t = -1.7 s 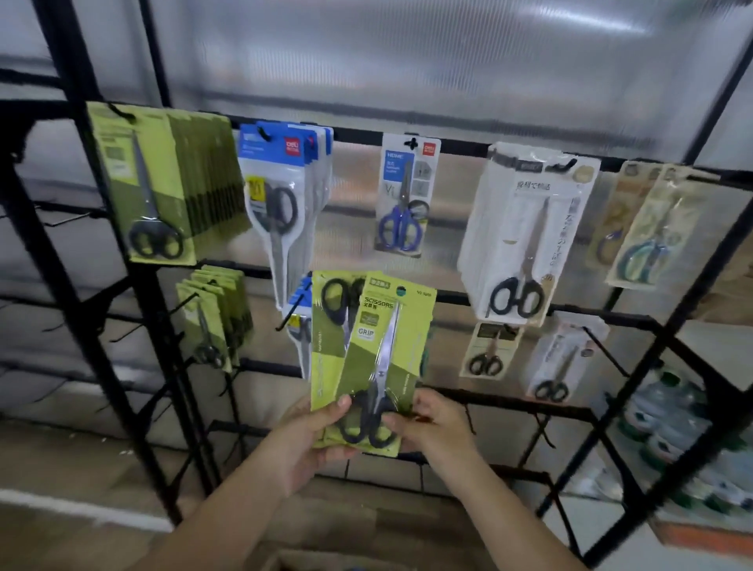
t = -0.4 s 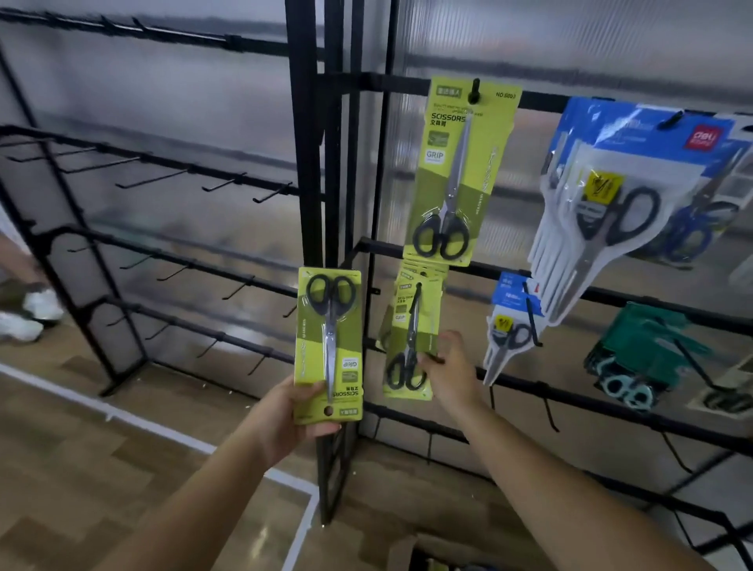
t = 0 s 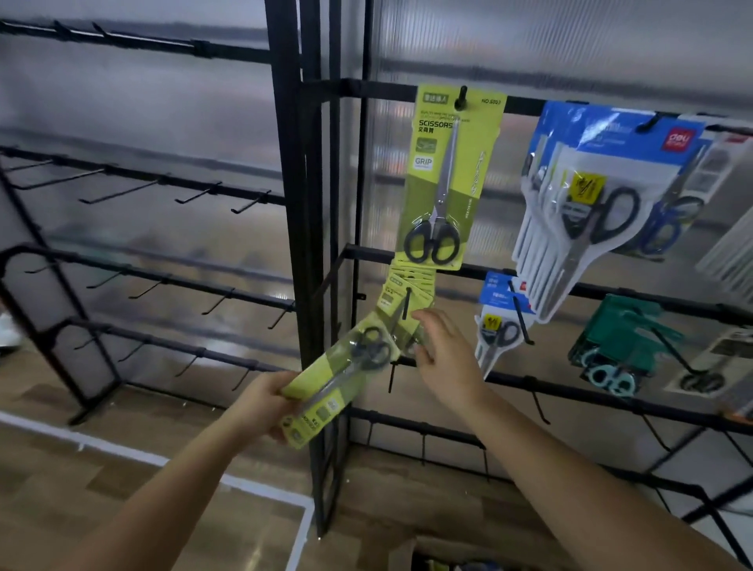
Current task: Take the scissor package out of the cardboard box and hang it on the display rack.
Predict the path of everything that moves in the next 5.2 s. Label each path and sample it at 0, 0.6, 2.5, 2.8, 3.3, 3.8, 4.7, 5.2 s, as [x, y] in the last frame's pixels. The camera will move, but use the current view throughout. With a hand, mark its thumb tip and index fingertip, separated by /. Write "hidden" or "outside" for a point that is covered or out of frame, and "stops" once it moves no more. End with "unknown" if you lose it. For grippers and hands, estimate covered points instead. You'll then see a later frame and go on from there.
green scissors pack: [339, 379] [413, 363] hidden hidden hidden hidden [408, 325] [408, 325]
blue-topped pack of black scissors: hidden hidden hidden hidden hidden hidden [679, 556] outside
blue-topped pack of red scissors: hidden hidden hidden hidden hidden hidden [607, 463] outside
white scissors pack with orange bottom stripe: hidden hidden hidden hidden hidden hidden [620, 569] outside
left hand: [300, 404]/[315, 396] [337, 359]/[341, 323] outside outside outside outside outside/[644, 570] outside
right hand: [418, 343]/[412, 310] [425, 389]/[434, 388] outside outside outside outside [642, 542]/[629, 515] outside

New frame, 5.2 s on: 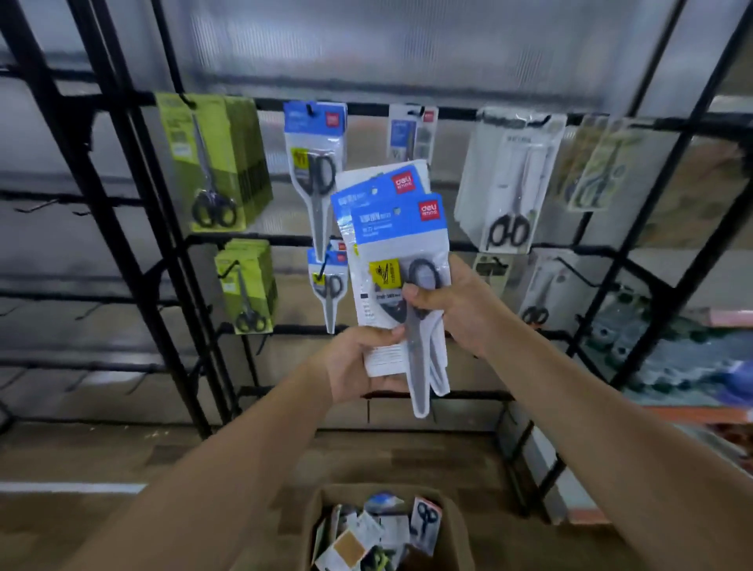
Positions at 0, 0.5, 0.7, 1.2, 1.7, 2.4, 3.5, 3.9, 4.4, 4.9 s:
blue-topped pack of black scissors: [408, 288] [347, 278] [311, 292] [245, 309] [310, 324] [314, 322] [297, 261] [297, 261] hidden hidden
blue-topped pack of red scissors: [355, 230] [305, 246] [292, 263] [227, 304] [222, 321] [243, 321] [276, 323] [327, 330] [327, 323] [323, 283]
white scissors pack with orange bottom stripe: [367, 306] [281, 279] [250, 285] [180, 299] [183, 314] [207, 300] [223, 296] [226, 299] [232, 301] [239, 298]
left hand: [415, 339]/[430, 328] [340, 325]/[349, 313] [299, 330]/[310, 319] [229, 321]/[253, 328] [221, 324]/[234, 329] [248, 324]/[250, 328] [244, 322]/[251, 325] [239, 321]/[244, 327] [244, 325]/[246, 329] [232, 353]/[243, 324]
right hand: [401, 292]/[397, 260] [339, 267]/[341, 249] [316, 284]/[318, 273] [255, 307]/[259, 292] [314, 321]/[318, 311] [317, 318]/[315, 310] [273, 289]/[274, 283] [322, 295]/[324, 293] [327, 286]/[324, 293] [265, 303]/[262, 310]

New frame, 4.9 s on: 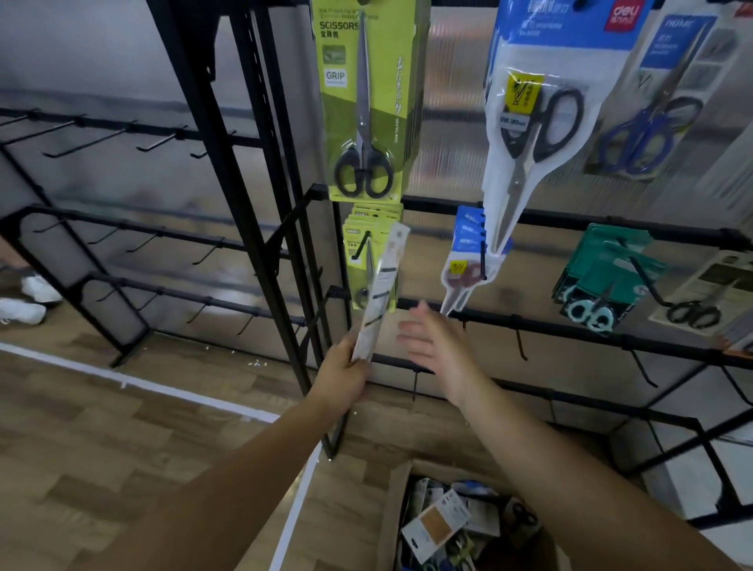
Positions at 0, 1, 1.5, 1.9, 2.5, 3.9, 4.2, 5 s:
white scissors pack with orange bottom stripe: [380, 294] [542, 218] outside outside outside outside stops
left hand: [366, 361]/[380, 326] [450, 235]/[469, 219] [656, 235]/[671, 222] outside [722, 380]/[721, 377] [625, 369]/[617, 367] [527, 448]/[529, 450] [421, 555]/[425, 545]
right hand: [412, 305]/[406, 311] [574, 214]/[572, 196] outside outside outside [750, 378]/[740, 362] [639, 481]/[631, 467] [479, 568]/[482, 568]

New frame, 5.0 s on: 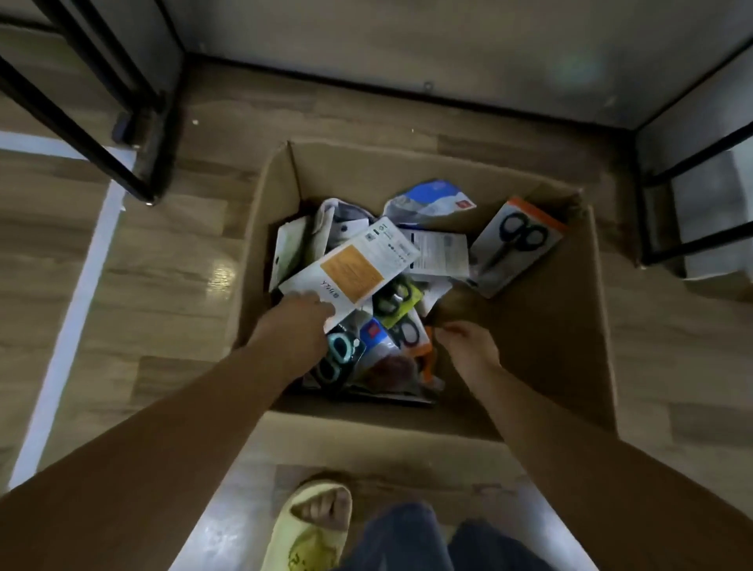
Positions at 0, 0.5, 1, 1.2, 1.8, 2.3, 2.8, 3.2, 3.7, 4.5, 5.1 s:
white scissors pack with orange back label: [351, 272] [359, 273] [344, 268] [352, 283] [359, 278] [374, 287] [451, 277] [696, 86] hidden hidden hidden
green scissors pack: hidden hidden hidden hidden hidden hidden [413, 210] outside hidden hidden hidden
bunch of white and orange scissors packs: hidden hidden hidden hidden hidden hidden [454, 384] [645, 518] hidden hidden hidden
left hand: [320, 323]/[331, 307] [314, 289]/[312, 253] [309, 296]/[308, 284] [312, 299]/[313, 293] [310, 267]/[315, 283] [310, 250]/[321, 265] [343, 252]/[335, 274] [444, 167]/[478, 227] unknown
right hand: [434, 327]/[437, 326] [378, 285]/[384, 289] [348, 275]/[342, 276] [343, 295]/[346, 297] [342, 281]/[334, 280] [357, 300]/[358, 293] [433, 286]/[436, 277] [625, 186]/[563, 151] unknown

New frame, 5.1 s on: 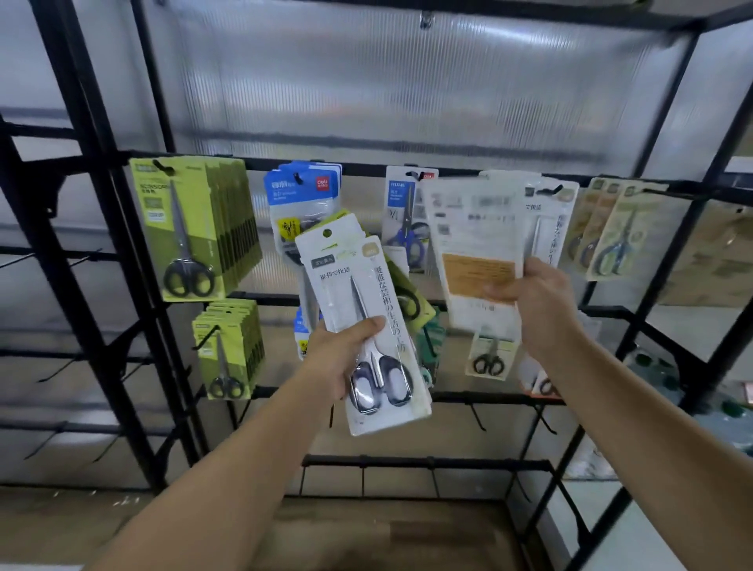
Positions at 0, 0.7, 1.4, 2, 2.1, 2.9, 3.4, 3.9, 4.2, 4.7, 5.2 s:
white scissors pack with orange back label: [476, 259] [451, 313] [570, 262] [564, 261] [558, 264] [543, 259] stops
white pack of black scissors: [371, 339] [367, 353] [421, 334] [424, 324] [423, 322] [412, 327] [422, 330] [421, 320] [408, 324] [518, 308] [575, 263]
green scissors pack: [329, 238] [335, 248] [389, 226] [392, 213] [390, 214] [372, 213] [347, 265] [350, 287] [334, 289] [382, 318] [404, 313]
green scissors pack: [406, 300] [400, 295] [465, 291] [470, 282] [469, 280] [459, 289] [324, 297] [314, 328] [294, 334] [320, 331] [338, 323]
bunch of white and orange scissors packs: hidden hidden hidden hidden hidden hidden [402, 412] [399, 403] [382, 405] [424, 396] [440, 395]
left hand: [387, 323]/[374, 317] [386, 340]/[372, 326] [443, 319]/[421, 305] [450, 308]/[428, 294] [450, 306]/[428, 293] [412, 300]/[409, 302] [387, 300]/[419, 308] [386, 306]/[396, 309] [384, 319]/[380, 324] [398, 325]/[390, 322] [418, 318]/[400, 313]
right hand: [477, 293]/[481, 266] [485, 309]/[450, 274] [577, 265]/[578, 228] [580, 254]/[567, 213] [575, 261]/[562, 209] [432, 374]/[434, 348] [443, 356]/[445, 323] [449, 344]/[448, 305] [430, 349]/[435, 310] [537, 331]/[561, 287] [599, 272]/[616, 237]

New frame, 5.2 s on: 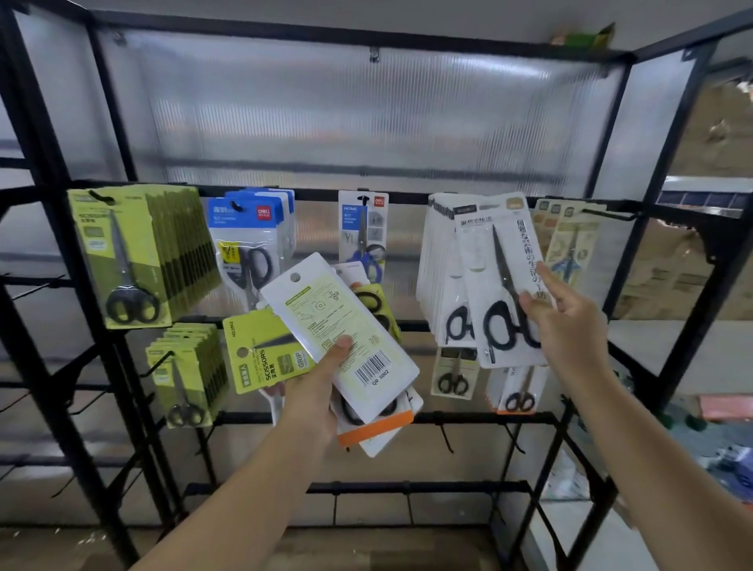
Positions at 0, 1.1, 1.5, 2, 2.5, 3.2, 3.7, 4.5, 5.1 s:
white pack of black scissors: [506, 283] [477, 279] [477, 279] [477, 279] [477, 279] hidden hidden hidden hidden
green scissors pack: [341, 336] [330, 365] [326, 381] [337, 374] [259, 422] [143, 425] [155, 410] hidden hidden
green scissors pack: [273, 347] [260, 366] [239, 393] [253, 394] [189, 450] [22, 454] [14, 448] [145, 414] [139, 437]
bunch of white and orange scissors packs: [376, 418] [348, 459] [332, 454] [333, 429] [290, 498] [48, 501] [25, 500] [57, 455] [21, 463]
left hand: [353, 340]/[341, 335] [326, 362]/[341, 359] [274, 366]/[322, 357] [300, 379]/[328, 382] [251, 458]/[270, 452] [43, 452]/[50, 462] [25, 451]/[34, 453] [48, 475]/[61, 439] [11, 476]/[18, 447]
right hand: [523, 291]/[539, 257] [362, 407]/[377, 400] [376, 393]/[377, 393] [365, 408]/[371, 396] [279, 468]/[285, 385] [117, 453]/[175, 388] [135, 435]/[187, 383] [128, 443]/[154, 450] [135, 461]/[149, 466]

